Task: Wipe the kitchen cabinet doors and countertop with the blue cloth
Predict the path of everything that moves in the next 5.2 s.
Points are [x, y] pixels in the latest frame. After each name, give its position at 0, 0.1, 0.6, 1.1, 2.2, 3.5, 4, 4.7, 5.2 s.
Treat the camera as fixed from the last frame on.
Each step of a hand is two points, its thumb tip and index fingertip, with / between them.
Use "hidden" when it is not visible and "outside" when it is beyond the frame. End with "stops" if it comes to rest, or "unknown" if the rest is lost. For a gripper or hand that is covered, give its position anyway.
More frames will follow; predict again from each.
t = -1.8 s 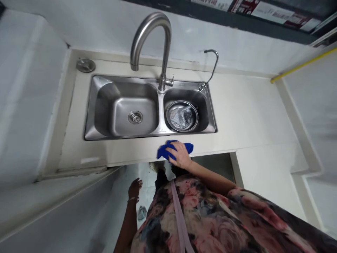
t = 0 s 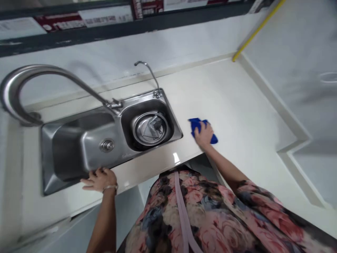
blue cloth: [202, 130] [198, 133] [192, 138] [237, 146] [256, 147] [236, 95] [211, 130] [251, 159] [259, 124]
left hand: [106, 167]/[103, 166] [113, 162]/[109, 159] [178, 138]/[176, 131] [178, 137]/[174, 130] [193, 115]/[185, 108] [192, 116]/[183, 109] [193, 115]/[185, 108] unknown
right hand: [202, 127]/[206, 121] [192, 132]/[195, 126] [186, 137]/[188, 129] [234, 140]/[238, 137] [253, 140]/[258, 138] [230, 92]/[235, 87] [201, 131]/[204, 122] [243, 149]/[254, 149] [255, 117]/[262, 116]

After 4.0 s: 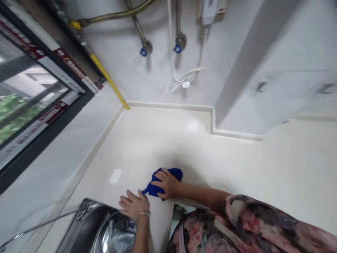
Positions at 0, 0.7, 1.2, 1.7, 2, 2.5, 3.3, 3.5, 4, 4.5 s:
blue cloth: [164, 181] [209, 163] [186, 133] [163, 116] [155, 114] [139, 114] [110, 159] [100, 180] [117, 182] [157, 189]
right hand: [158, 195]/[152, 184] [197, 163]/[202, 152] [178, 132]/[182, 126] [155, 115]/[159, 111] [147, 113]/[153, 109] [129, 114]/[135, 113] [101, 170]/[100, 161] [96, 194]/[88, 190] [114, 194]/[107, 190] [154, 201]/[147, 195]

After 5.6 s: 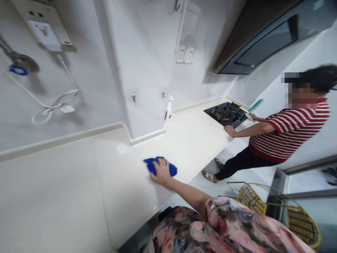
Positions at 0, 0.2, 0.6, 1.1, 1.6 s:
blue cloth: [161, 167] [146, 180] [182, 164] [151, 157] [122, 149]
right hand: [151, 176]/[153, 162] [138, 196]/[137, 178] [176, 168]/[176, 159] [143, 162]/[145, 154] [112, 154]/[113, 146]

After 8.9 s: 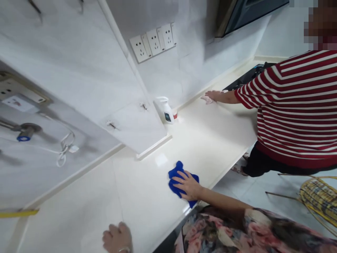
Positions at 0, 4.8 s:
blue cloth: [183, 183] [180, 146]
left hand: [120, 222]/[117, 226] [127, 210]/[113, 222]
right hand: [180, 196]/[172, 186] [174, 137]/[171, 132]

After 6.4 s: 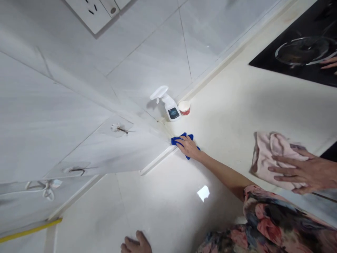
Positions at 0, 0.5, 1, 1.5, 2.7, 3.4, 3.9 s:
blue cloth: [184, 144] [171, 131] [174, 133] [187, 151] [197, 196] hidden hidden
right hand: [177, 144]/[174, 141] [163, 127]/[164, 128] [168, 132]/[166, 130] [179, 158]/[179, 146] [198, 191]/[194, 185] unknown

